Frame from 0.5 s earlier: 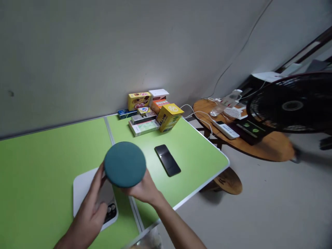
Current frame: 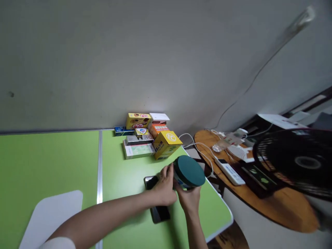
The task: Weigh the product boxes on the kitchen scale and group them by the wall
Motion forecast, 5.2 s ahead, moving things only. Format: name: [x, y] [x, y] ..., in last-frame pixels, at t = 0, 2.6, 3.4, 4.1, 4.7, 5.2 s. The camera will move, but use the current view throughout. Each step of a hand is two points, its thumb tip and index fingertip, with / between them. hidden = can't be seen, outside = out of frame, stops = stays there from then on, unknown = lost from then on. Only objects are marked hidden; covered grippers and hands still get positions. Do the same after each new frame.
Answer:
green jar with teal lid: [187, 174] [164, 163] [185, 159] [36, 221] [47, 213] [48, 213]
right hand: [174, 178]/[191, 172] [121, 212]/[125, 190] [174, 164]/[190, 156] [30, 247]/[73, 184] outside/[75, 183] [67, 245]/[92, 196]

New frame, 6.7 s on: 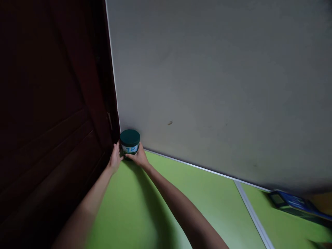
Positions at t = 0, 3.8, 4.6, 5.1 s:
yellow WATER box with round logo: hidden outside [150, 150] [148, 146]
right hand: [126, 155]/[135, 140] outside unknown

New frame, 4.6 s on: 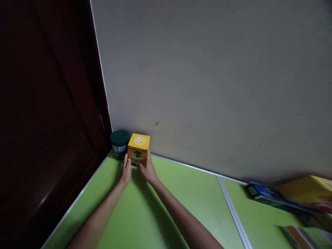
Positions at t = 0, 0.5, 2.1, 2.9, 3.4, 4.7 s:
left hand: [128, 157]/[126, 153] [132, 158]/[126, 155] [149, 168]/[138, 159] unknown

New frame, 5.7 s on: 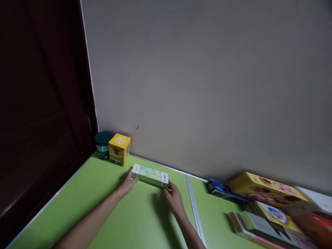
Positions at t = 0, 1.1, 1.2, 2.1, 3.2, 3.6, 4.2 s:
pale green and white toothpaste box: [150, 176] [140, 160] stops
silver R&O toothpaste box: [270, 230] [270, 230] [270, 230] [280, 232] outside stops
left hand: [139, 178]/[135, 166] [148, 186]/[144, 173] [156, 199]/[153, 182] [269, 238]/[262, 212] outside outside/[119, 243] outside
right hand: [165, 189]/[164, 179] [158, 181]/[157, 177] [164, 193]/[160, 188] outside outside outside outside

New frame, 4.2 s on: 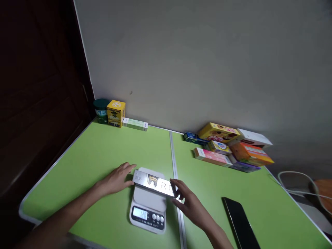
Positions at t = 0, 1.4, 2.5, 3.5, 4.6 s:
silver R&O toothpaste box: [154, 183] [136, 127] stops
pink and white toothpaste box: [212, 157] [212, 157] [213, 156] [155, 183] [154, 184]
left hand: [132, 184]/[136, 168] [132, 137]/[134, 128] [205, 160]/[204, 147] [139, 186]/[145, 171] [130, 190]/[135, 169]
right hand: [174, 197]/[168, 181] [144, 132]/[144, 126] [242, 170]/[237, 163] [180, 201]/[177, 181] [176, 199]/[175, 180]

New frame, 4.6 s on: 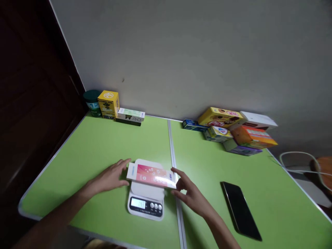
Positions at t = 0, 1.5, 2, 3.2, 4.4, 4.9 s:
pink and white toothpaste box: [151, 175] [134, 111] stops
small yellow and white soap box: [218, 133] [218, 133] [218, 133] [224, 134] [147, 175] [147, 175]
left hand: [127, 183]/[131, 162] [135, 120]/[135, 111] [134, 120]/[135, 109] [226, 144]/[217, 128] [129, 192]/[131, 169] [131, 188]/[133, 165]
right hand: [174, 189]/[172, 170] [142, 115]/[144, 108] [143, 117]/[144, 104] [230, 139]/[227, 135] [164, 190]/[165, 179] [166, 190]/[167, 174]

